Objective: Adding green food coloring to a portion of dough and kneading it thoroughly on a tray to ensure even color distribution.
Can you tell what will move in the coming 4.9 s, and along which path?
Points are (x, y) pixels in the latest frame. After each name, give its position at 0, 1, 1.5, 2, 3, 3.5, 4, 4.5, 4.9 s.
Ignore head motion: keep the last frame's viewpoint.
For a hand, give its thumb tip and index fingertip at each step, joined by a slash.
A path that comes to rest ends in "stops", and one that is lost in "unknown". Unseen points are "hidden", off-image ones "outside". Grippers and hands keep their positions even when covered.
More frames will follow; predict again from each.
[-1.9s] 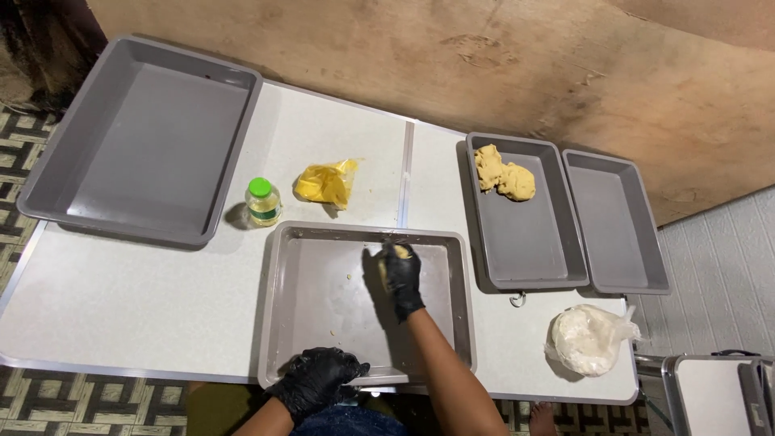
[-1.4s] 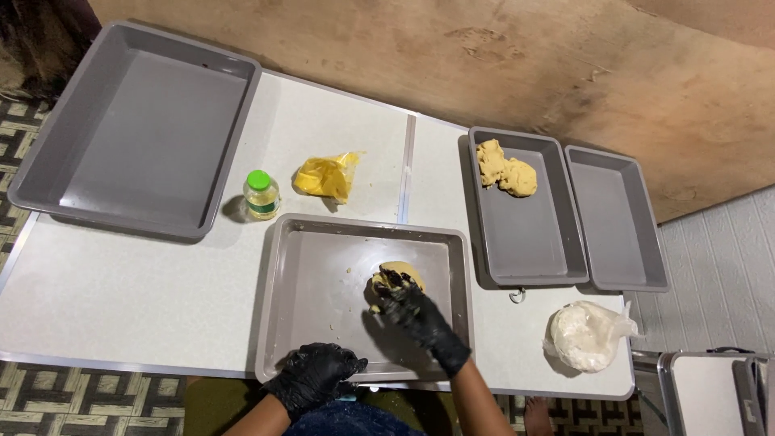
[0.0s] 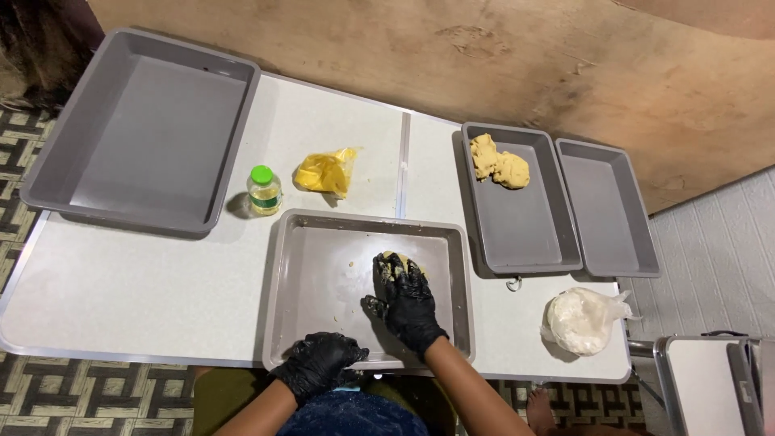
small lump of yellow dough: (397, 268) (404, 261) (378, 237) (366, 231) (438, 258) (354, 282) (372, 244) (325, 257) (390, 307)
gray plastic tray: (369, 291) (370, 288) (369, 286) (372, 282) (380, 282) (381, 284) (385, 287) stops
left hand: (359, 371)/(357, 363) (363, 361)/(361, 354) (357, 362)/(354, 356) (364, 351)/(354, 357) (358, 351)/(348, 354) (365, 355)/(354, 348) (357, 350)/(349, 355) (352, 340)/(350, 350) (349, 345)/(351, 356)
right hand: (377, 290)/(387, 260) (399, 243)/(395, 237) (370, 238)/(368, 228) (355, 239)/(355, 220) (423, 249)/(426, 251) (343, 287)/(344, 277) (361, 242)/(365, 231) (317, 262)/(327, 255) (377, 314)/(378, 299)

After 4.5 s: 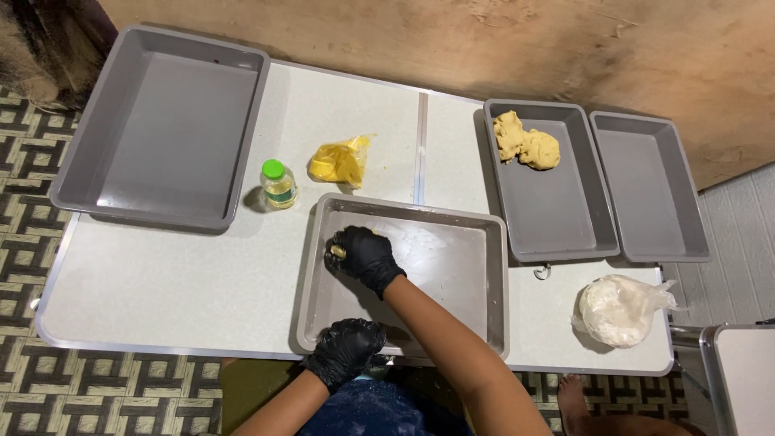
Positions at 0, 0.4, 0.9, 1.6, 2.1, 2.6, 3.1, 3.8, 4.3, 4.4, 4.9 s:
small lump of yellow dough: (341, 251) (409, 301) (427, 282) (336, 236) (399, 296) (388, 276) (335, 229) (438, 288) (413, 255) stops
left hand: (372, 333)/(370, 344) (368, 338)/(370, 350) (387, 342)/(374, 347) (378, 333)/(377, 343) (382, 335)/(376, 350) (387, 338)/(377, 342) (372, 329)/(377, 335) (394, 343)/(378, 338) (402, 357)/(383, 326) (402, 356)/(381, 319) (400, 355)/(381, 314)
right hand: (334, 256)/(343, 249) (396, 307)/(396, 292) (414, 282)/(419, 284) (326, 243)/(330, 238) (390, 295)/(387, 282) (379, 277)/(384, 272) (324, 241)/(326, 225) (428, 291)/(429, 278) (402, 270)/(408, 244) (391, 278)/(398, 247) (405, 244)/(413, 227)

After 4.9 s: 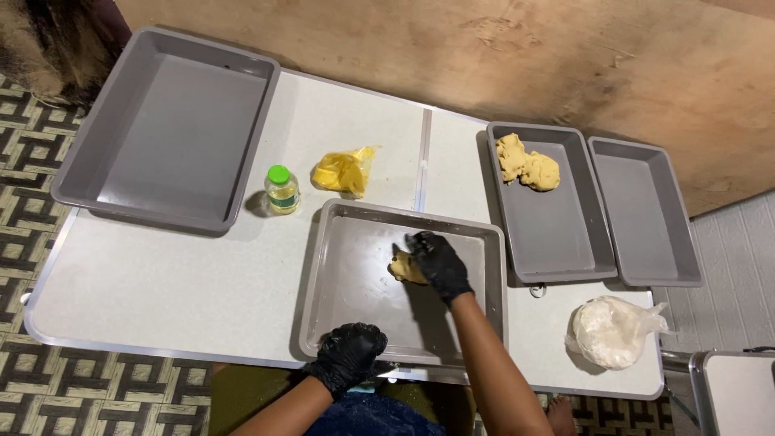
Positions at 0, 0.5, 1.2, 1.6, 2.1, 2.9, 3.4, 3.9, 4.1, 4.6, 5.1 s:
small lump of yellow dough: (408, 268) (408, 247) (408, 264) (401, 254) (389, 244) (397, 266) (379, 263) (398, 257) (441, 231) (399, 266) (385, 262)
left hand: (395, 366)/(377, 323) (395, 369)/(379, 332) (390, 368)/(375, 340) (386, 365)/(372, 345) (386, 361)/(368, 346) (386, 356)/(366, 344) (387, 365)/(372, 347) (390, 365)/(369, 351) stops
right hand: (405, 254)/(413, 237) (399, 226)/(402, 224) (418, 256)/(412, 247) (382, 261)/(397, 252) (375, 230)/(386, 228) (391, 282)/(398, 249) (364, 266)/(377, 258) (388, 235)/(387, 231) (441, 209)/(440, 206) (396, 262)/(401, 258) (374, 256)/(386, 259)

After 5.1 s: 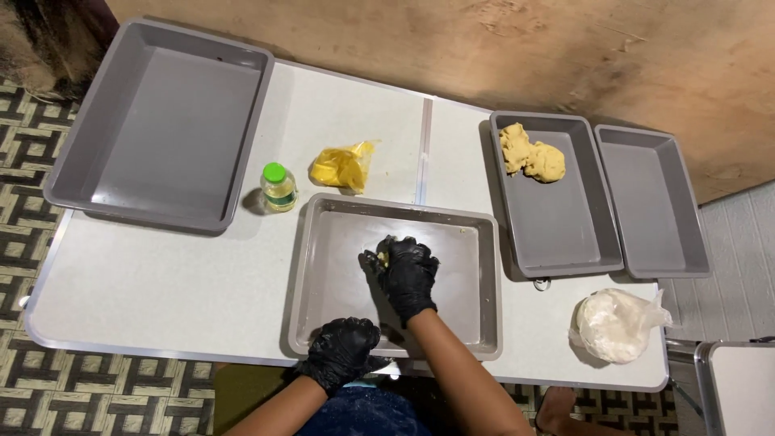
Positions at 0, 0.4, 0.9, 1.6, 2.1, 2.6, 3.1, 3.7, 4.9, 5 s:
small lump of yellow dough: (386, 257) (383, 256) (436, 231) (407, 262) (375, 259) (451, 237) (408, 246) (369, 254) (397, 251) (401, 256)
right hand: (375, 251)/(387, 254) (370, 257)/(376, 256) (412, 233)/(427, 229) (420, 237)/(425, 235) (371, 262)/(382, 261) (449, 223)/(455, 210) (437, 235)/(426, 234) (356, 253)/(369, 258) (420, 250)/(420, 236) (438, 234)/(437, 225)

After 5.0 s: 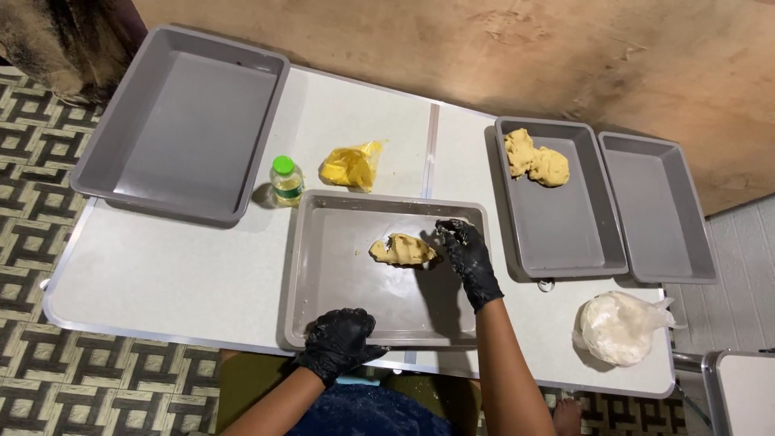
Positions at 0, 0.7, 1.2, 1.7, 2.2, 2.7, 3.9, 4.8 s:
small lump of yellow dough: (403, 251) (387, 235) (429, 215) (399, 242) (384, 256) (421, 287) (401, 290) (392, 292)
gray plastic tray: (387, 270) (387, 271) (394, 276) (395, 278) (401, 286) (408, 295) (399, 286) (398, 286)
left hand: (384, 350)/(363, 335) (384, 345)/(363, 333) (389, 357)/(364, 343) (394, 357)/(369, 342) (386, 360)/(368, 347) (404, 370)/(385, 346) (387, 319)/(389, 299) (368, 365)/(395, 348)
right hand: (439, 230)/(438, 221) (371, 231)/(384, 242) (409, 237)/(424, 213) (430, 249)/(432, 234) (346, 253)/(356, 268) (435, 256)/(422, 262) (424, 271)/(427, 277) (390, 248)/(391, 260)

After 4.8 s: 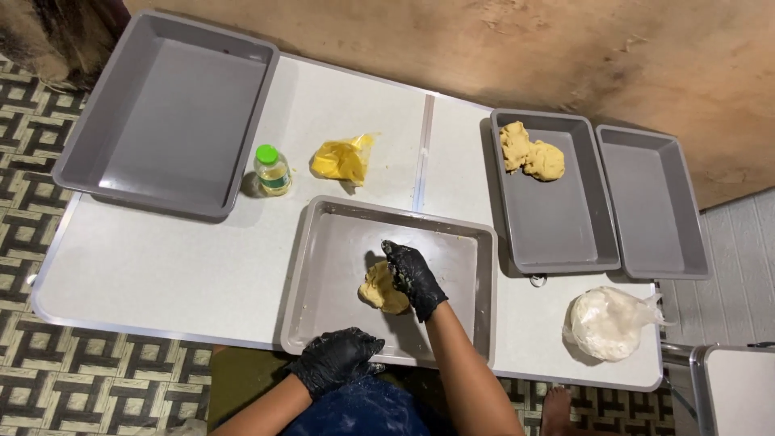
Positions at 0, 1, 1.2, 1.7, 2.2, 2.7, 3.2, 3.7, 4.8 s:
small lump of yellow dough: (384, 288) (385, 274) (382, 278) (380, 275) (385, 279) (386, 270) (399, 305) (450, 248) (400, 268)
gray plastic tray: (391, 281) (390, 283) (388, 284) (393, 281) (392, 278) (390, 283) (372, 283) (389, 285) (386, 280)
left hand: (359, 359)/(387, 343) (372, 369)/(387, 343) (373, 368)/(388, 343) (372, 362)/(383, 338) (373, 363)/(384, 336) (374, 365)/(379, 339) (356, 363)/(370, 341) (373, 366)/(381, 344) (371, 362)/(377, 334)
right hand: (383, 244)/(384, 256) (379, 266)/(391, 264) (388, 240)/(398, 243) (396, 265)/(393, 267) (388, 264)/(383, 270) (363, 269)/(380, 252) (360, 291)/(367, 294) (444, 256)/(450, 241) (458, 267)/(447, 254)

